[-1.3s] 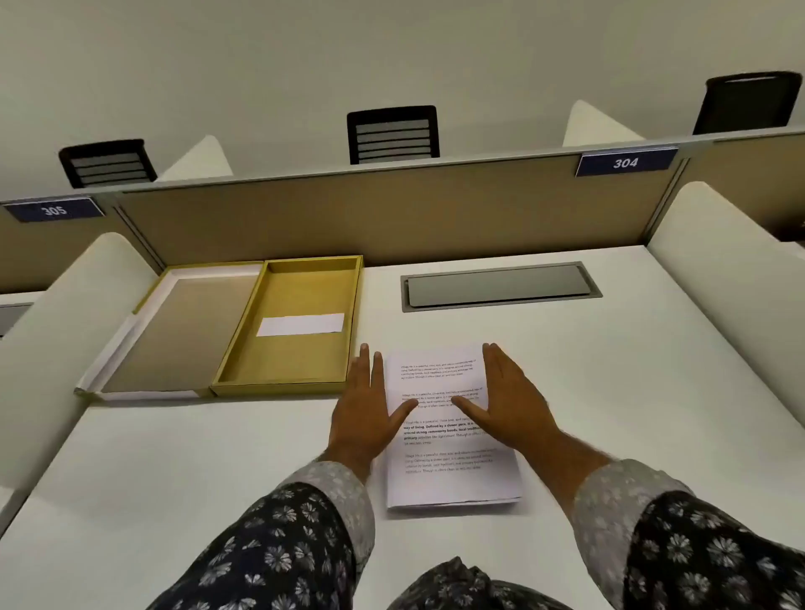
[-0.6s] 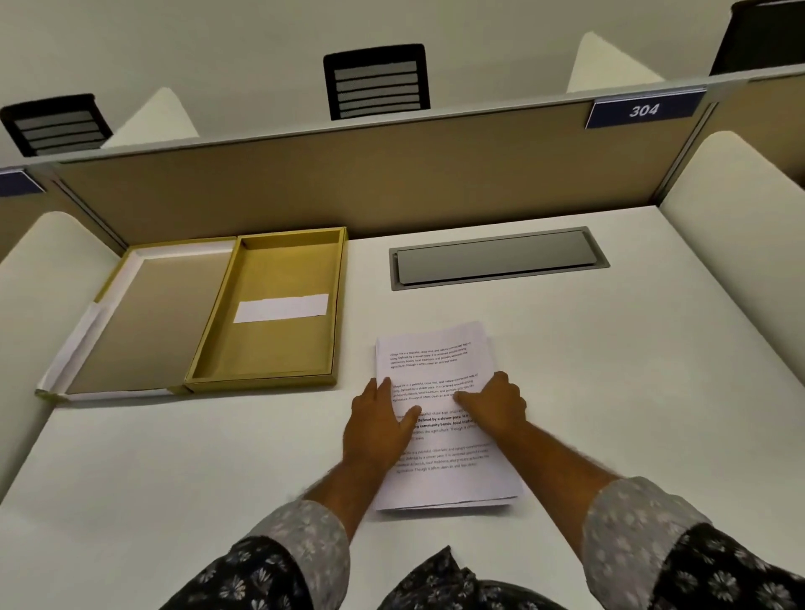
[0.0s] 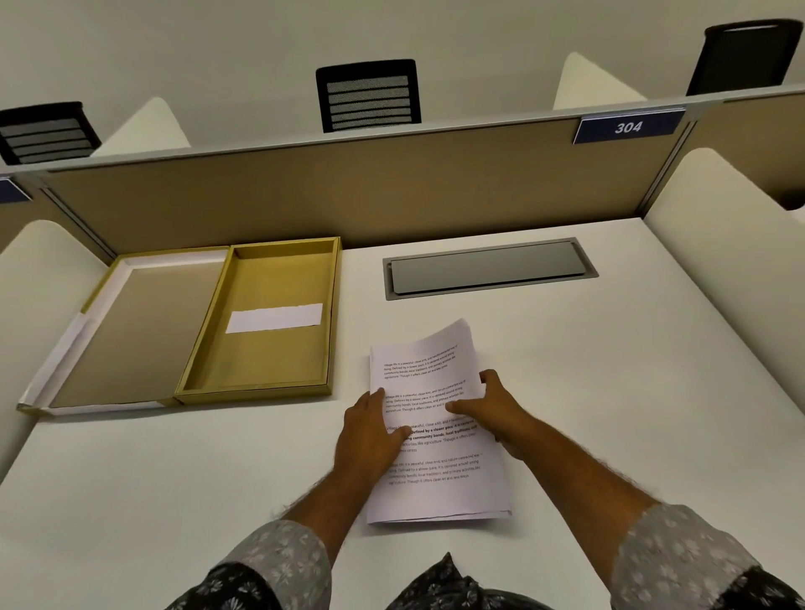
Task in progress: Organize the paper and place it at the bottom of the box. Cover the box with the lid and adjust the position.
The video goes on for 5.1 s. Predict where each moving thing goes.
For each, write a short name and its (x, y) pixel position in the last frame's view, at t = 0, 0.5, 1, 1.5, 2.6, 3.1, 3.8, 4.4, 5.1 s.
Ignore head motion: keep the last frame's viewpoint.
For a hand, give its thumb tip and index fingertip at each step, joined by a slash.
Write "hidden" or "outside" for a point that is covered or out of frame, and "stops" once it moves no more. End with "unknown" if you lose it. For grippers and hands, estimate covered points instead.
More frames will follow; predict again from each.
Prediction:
stack of printed white paper: (433, 421) (431, 429) (462, 452) (448, 430) (190, 298) (211, 300) (177, 308) stops
yellow box lid with white panel: (132, 331) (132, 331) (132, 331) (132, 331) (132, 331) (132, 331) (130, 330) (134, 333) (176, 294)
left hand: (409, 425)/(378, 387) (396, 418)/(363, 391) (396, 443)/(386, 410) (403, 467)/(398, 449) (215, 355)/(211, 327) (231, 353)/(227, 327) (155, 390)/(140, 389) (145, 399)/(130, 405) (167, 421)/(139, 412)
right hand: (449, 408)/(470, 383) (468, 421)/(467, 394) (488, 448)/(489, 405) (496, 467)/(477, 436) (286, 352)/(291, 321) (293, 350)/(305, 328) (271, 370)/(283, 366) (229, 398)/(242, 367) (147, 336)/(166, 346)

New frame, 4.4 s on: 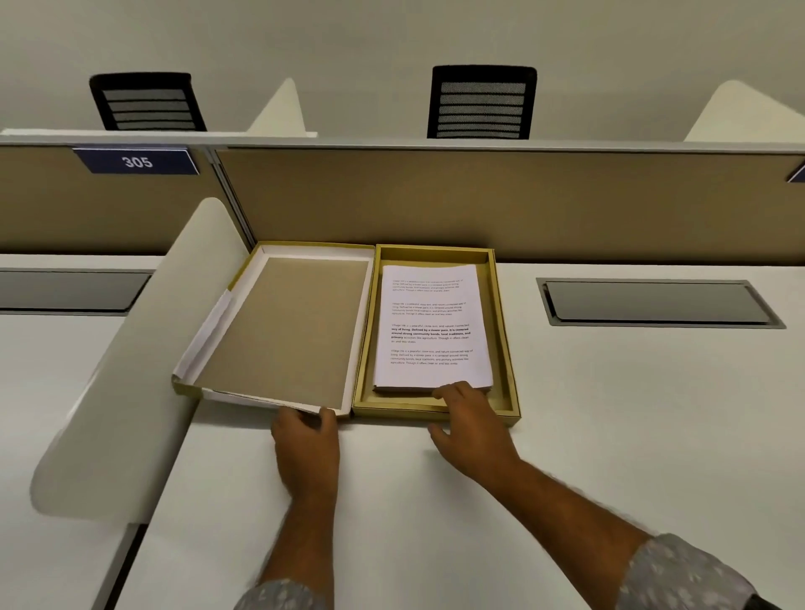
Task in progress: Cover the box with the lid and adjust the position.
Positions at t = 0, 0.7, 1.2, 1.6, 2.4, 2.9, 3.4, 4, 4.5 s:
yellow box lid with white panel: (287, 328) (338, 292) (380, 294) (417, 322) (434, 331) (436, 333) (436, 336) stops
left hand: (327, 408)/(311, 413) (351, 436)/(329, 424) (365, 449)/(347, 427) (383, 448)/(366, 418) (370, 398)/(372, 372) (383, 320)/(374, 297) (389, 287)/(375, 270) (385, 286)/(374, 269) (390, 291)/(377, 273)
right hand: (426, 421)/(433, 387) (419, 355)/(409, 363) (393, 353)/(403, 335) (484, 386)/(488, 376) (501, 403)/(516, 383) (494, 332)/(505, 306) (489, 301)/(500, 281) (491, 299)/(499, 280) (484, 297)/(493, 280)

